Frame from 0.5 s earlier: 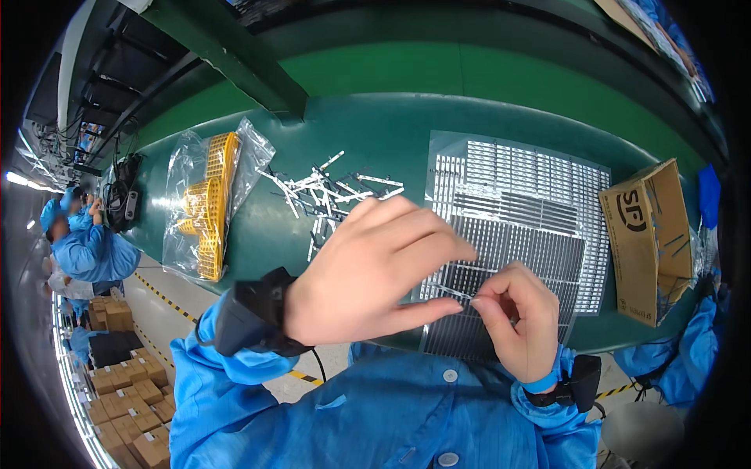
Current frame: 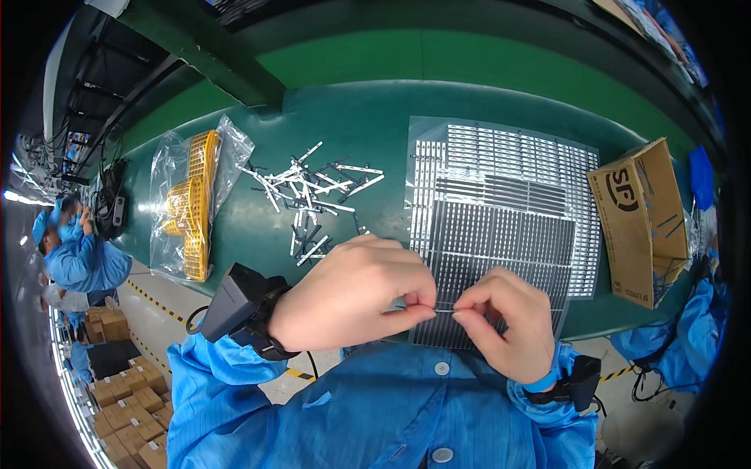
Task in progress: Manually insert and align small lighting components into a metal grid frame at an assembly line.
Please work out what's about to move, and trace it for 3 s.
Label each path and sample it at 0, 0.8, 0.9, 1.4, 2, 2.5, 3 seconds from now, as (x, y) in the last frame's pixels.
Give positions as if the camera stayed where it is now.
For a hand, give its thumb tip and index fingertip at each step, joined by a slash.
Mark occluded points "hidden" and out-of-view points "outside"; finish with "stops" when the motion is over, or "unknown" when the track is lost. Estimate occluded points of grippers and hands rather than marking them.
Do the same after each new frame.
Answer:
thin black and silver strip: (445, 311) (445, 331) (447, 338) (432, 330) (403, 321) (409, 308) (463, 272)
left hand: (422, 313)/(420, 306) (419, 328)/(422, 324) (422, 346)/(430, 337) (415, 346)/(425, 344) (390, 321)/(396, 313) (395, 300)/(402, 293) (438, 271)/(443, 262)
right hand: (458, 314)/(467, 308) (466, 329)/(466, 323) (463, 331)/(463, 325) (487, 310)/(490, 301) (695, 229)/(696, 229) (711, 239)/(707, 214) (509, 278)/(516, 261)

